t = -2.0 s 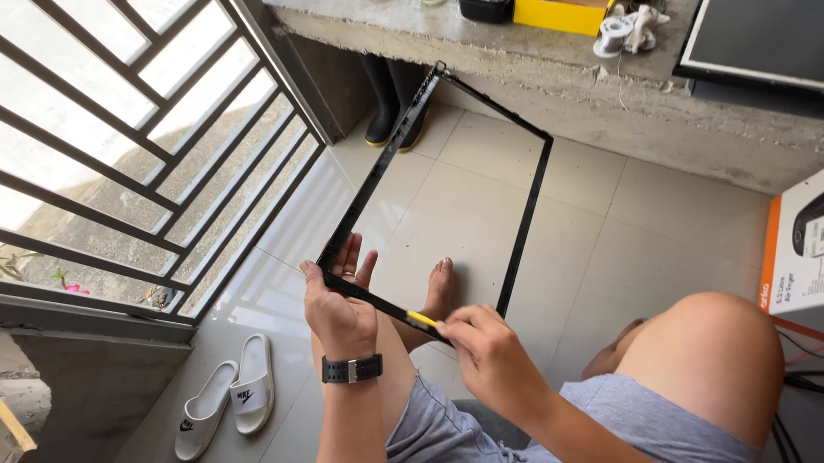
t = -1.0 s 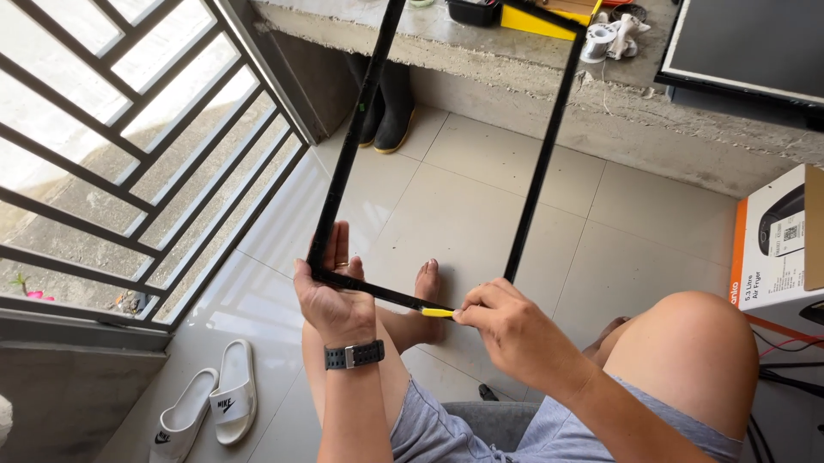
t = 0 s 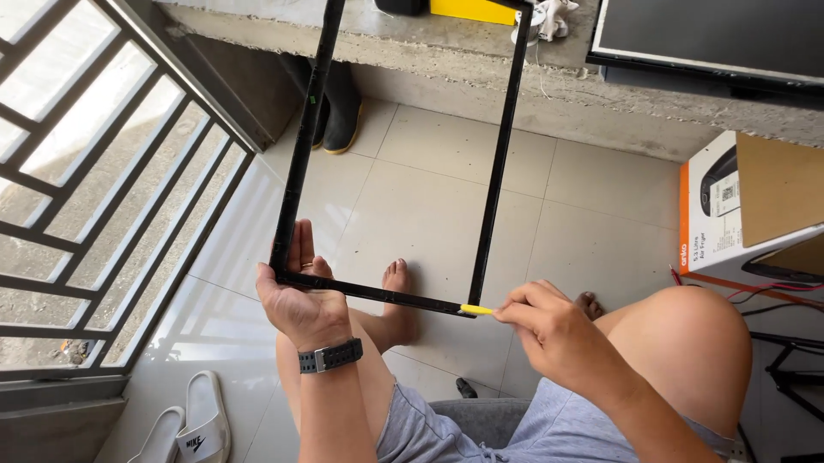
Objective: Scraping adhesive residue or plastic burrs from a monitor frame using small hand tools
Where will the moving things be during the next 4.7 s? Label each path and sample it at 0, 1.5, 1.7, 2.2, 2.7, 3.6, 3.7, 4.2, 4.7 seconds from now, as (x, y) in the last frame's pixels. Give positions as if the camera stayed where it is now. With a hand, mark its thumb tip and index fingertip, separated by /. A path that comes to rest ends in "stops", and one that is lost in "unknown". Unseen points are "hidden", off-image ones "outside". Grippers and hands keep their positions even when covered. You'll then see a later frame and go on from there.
black plastic monitor bezel frame: (402, 148) (523, 199) (527, 203) (387, 229) (490, 237) (462, 172) (459, 199) (382, 239) (408, 207)
yellow toothbrush: (487, 311) (480, 293) (472, 306) (485, 291) (523, 325) (476, 342) (468, 336) (409, 328) (410, 349)
left hand: (260, 267)/(282, 231) (500, 358)/(500, 333) (513, 372)/(509, 344) (403, 296)/(404, 292) (362, 298)/(381, 294) (326, 300)/(346, 307) (310, 301)/(332, 308) (323, 275)/(337, 291) (320, 265)/(341, 276)
right hand: (517, 325)/(496, 319) (457, 309)/(435, 300) (452, 319)/(427, 308) (453, 299)/(450, 301) (466, 331)/(479, 323) (422, 357)/(445, 340) (414, 350)/(436, 345) (436, 340)/(400, 315) (438, 368)/(413, 349)

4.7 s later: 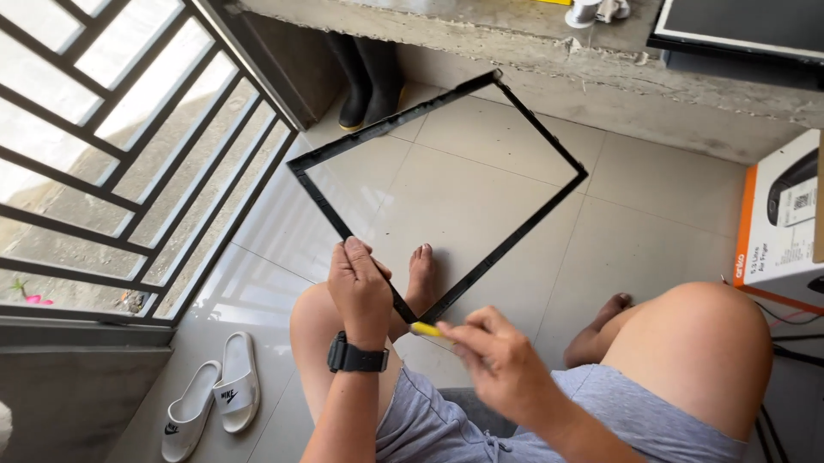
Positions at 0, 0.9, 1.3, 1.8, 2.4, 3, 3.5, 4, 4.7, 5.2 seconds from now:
black plastic monitor bezel frame: (442, 190) (470, 217) (443, 215) (452, 226) (424, 237) (444, 227) (484, 212) (487, 219) (455, 232) (454, 218)
yellow toothbrush: (435, 332) (475, 309) (515, 288) (456, 316) (559, 293) (509, 304) (460, 254) (402, 262) (396, 266) (430, 278)
left hand: (351, 243)/(371, 255) (356, 234)/(377, 248) (351, 231)/(373, 243) (361, 226)/(382, 244) (322, 214)/(342, 235) (361, 205)/(413, 200) (365, 221)/(385, 213) (358, 225)/(388, 221) (354, 228)/(375, 225) (336, 223)/(356, 217)
right hand: (461, 352)/(438, 332) (494, 318)/(477, 306) (531, 302)/(519, 285) (480, 330)/(460, 314) (540, 313)/(543, 282) (485, 309)/(478, 290) (467, 266)/(454, 246) (415, 270)/(400, 255) (413, 269)/(399, 268) (446, 280)/(436, 279)

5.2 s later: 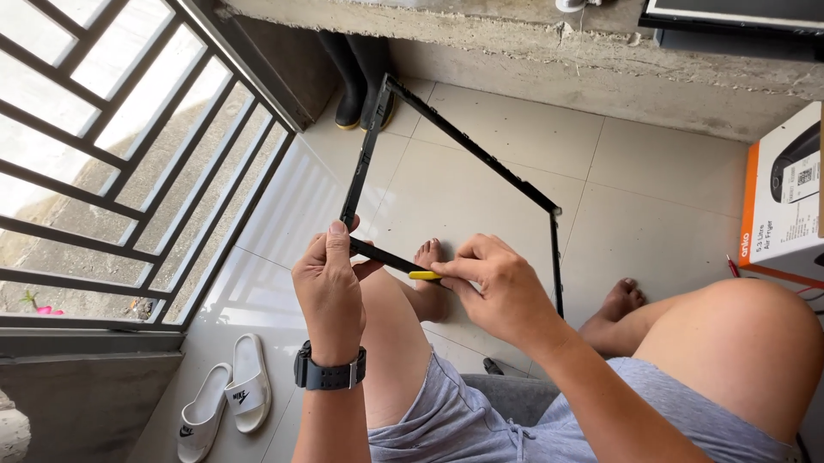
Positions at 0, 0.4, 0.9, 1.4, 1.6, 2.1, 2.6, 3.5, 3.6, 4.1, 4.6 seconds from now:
black plastic monitor bezel frame: (453, 212) (444, 204) (431, 213) (444, 227) (446, 221) (434, 204) (397, 190) (421, 236) (403, 229) (410, 252) (378, 219)
yellow toothbrush: (431, 275) (438, 278) (455, 298) (462, 277) (404, 256) (440, 277) (486, 282) (479, 285) (476, 287) (452, 273) (493, 296)
left hand: (333, 223)/(354, 216) (318, 226)/(340, 219) (291, 228)/(314, 222) (359, 242)/(382, 242) (367, 242)/(388, 239) (346, 241)/(367, 235) (315, 238)/(335, 232) (358, 248)/(374, 233) (397, 255)/(414, 244) (372, 244)/(394, 242) (338, 237)/(361, 229)
right hand: (448, 276)/(438, 276) (453, 280)/(440, 277) (445, 307)/(435, 281) (447, 292)/(444, 256) (422, 262)/(406, 251) (462, 285)/(445, 283) (504, 285)/(491, 285) (471, 297)/(463, 278) (468, 300)/(457, 280) (469, 285)/(453, 264) (508, 307)/(491, 287)

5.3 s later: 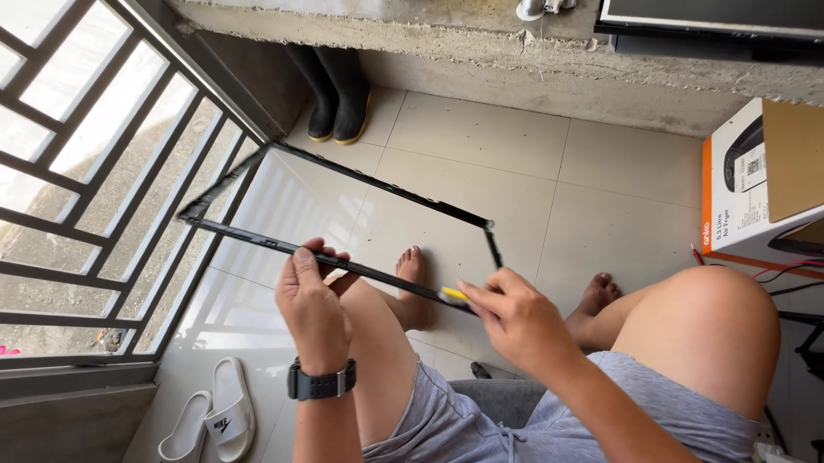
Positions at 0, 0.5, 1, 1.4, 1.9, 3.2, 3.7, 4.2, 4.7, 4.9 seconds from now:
black plastic monitor bezel frame: (350, 229) (368, 211) (384, 178) (405, 197) (362, 183) (433, 204) (441, 204) (415, 195) (398, 201) (387, 206)
yellow toothbrush: (460, 296) (454, 316) (441, 312) (393, 265) (437, 321) (414, 321) (413, 345) (449, 351) (459, 345) (436, 345)
left hand: (301, 251)/(322, 240) (305, 249)/(327, 232) (342, 250)/(349, 237) (360, 255)/(369, 249) (314, 242)/(322, 235) (352, 228)/(383, 230) (355, 225)/(387, 228) (353, 225)/(385, 225) (358, 220)/(386, 221) (371, 219)/(398, 220)
right hand: (479, 304)/(458, 288) (450, 334)/(437, 310) (446, 327)/(433, 299) (414, 266)/(396, 262) (461, 323)/(442, 323) (427, 322)/(410, 320) (433, 343)/(421, 350) (464, 352)/(450, 356) (468, 348)/(456, 349) (442, 345)/(431, 350)

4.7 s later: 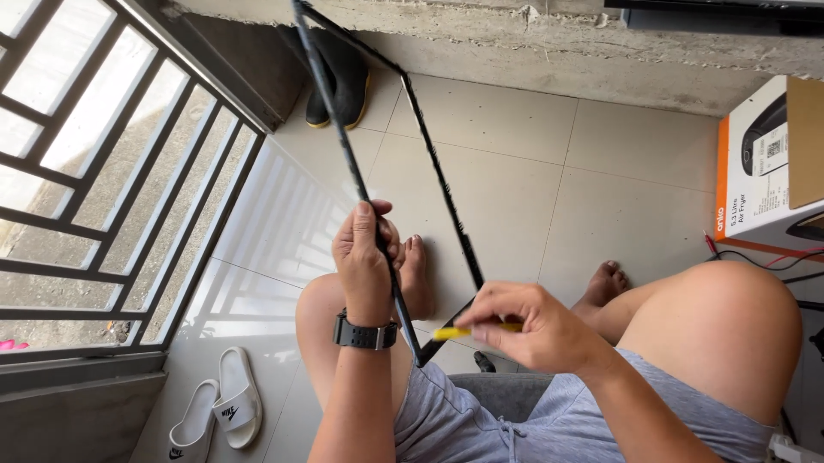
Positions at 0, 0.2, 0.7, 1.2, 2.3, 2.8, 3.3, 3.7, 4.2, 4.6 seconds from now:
black plastic monitor bezel frame: (397, 186) (386, 193) (426, 213) (431, 230) (362, 209) (361, 204) (360, 200) (362, 211) (432, 241) (435, 220)
yellow toothbrush: (463, 332) (440, 332) (422, 329) (424, 339) (472, 319) (472, 330) (476, 331) (487, 343) (474, 347) (455, 315)
left hand: (356, 208)/(385, 208) (369, 206)/(398, 207) (375, 213)/(395, 219) (376, 221)/(384, 234) (386, 212)/(379, 225) (385, 212)/(380, 229) (392, 212)/(387, 228) (377, 207)/(375, 222) (367, 200)/(368, 217) (359, 252)/(399, 234)
right hand: (473, 334)/(460, 336) (446, 332)/(435, 338) (437, 331)/(424, 330) (445, 344)/(431, 341) (490, 339)/(467, 313) (490, 347)/(464, 323) (492, 353)/(466, 323) (503, 365)/(476, 337) (465, 368)/(448, 347) (447, 332)/(435, 310)

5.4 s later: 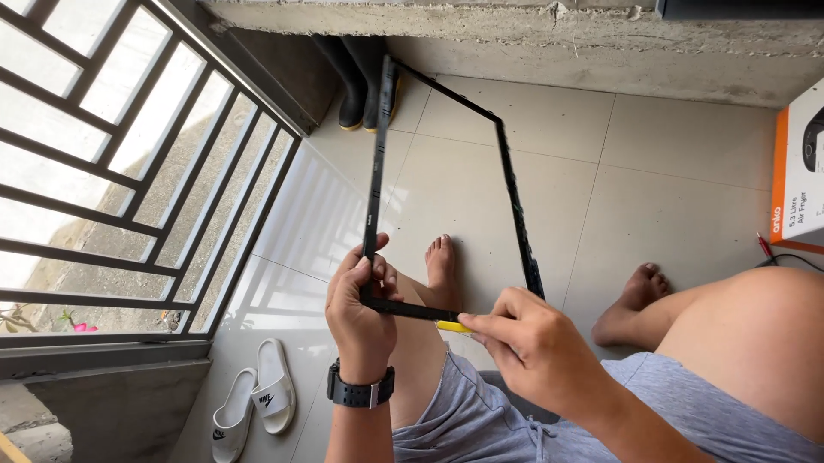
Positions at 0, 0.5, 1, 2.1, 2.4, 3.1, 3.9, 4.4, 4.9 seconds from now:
black plastic monitor bezel frame: (448, 206) (449, 188) (435, 173) (467, 133) (456, 138) (483, 145) (542, 150) (519, 150) (512, 151)
yellow toothbrush: (458, 327) (506, 309) (500, 317) (580, 265) (572, 268) (550, 276) (584, 248) (573, 276) (552, 295)
left hand: (360, 268)/(382, 235) (358, 279)/(373, 238) (335, 280)/(353, 236) (483, 308)/(479, 274) (469, 299)/(472, 288) (480, 299)/(481, 289) (488, 306)/(492, 297) stops
right hand: (484, 339)/(462, 324) (526, 327)/(507, 303) (527, 333)/(504, 313) (554, 280)/(551, 242) (552, 285)/(544, 255) (585, 282)/(552, 276) (623, 275)/(593, 248) (599, 296)/(580, 279) (598, 296)/(565, 298)

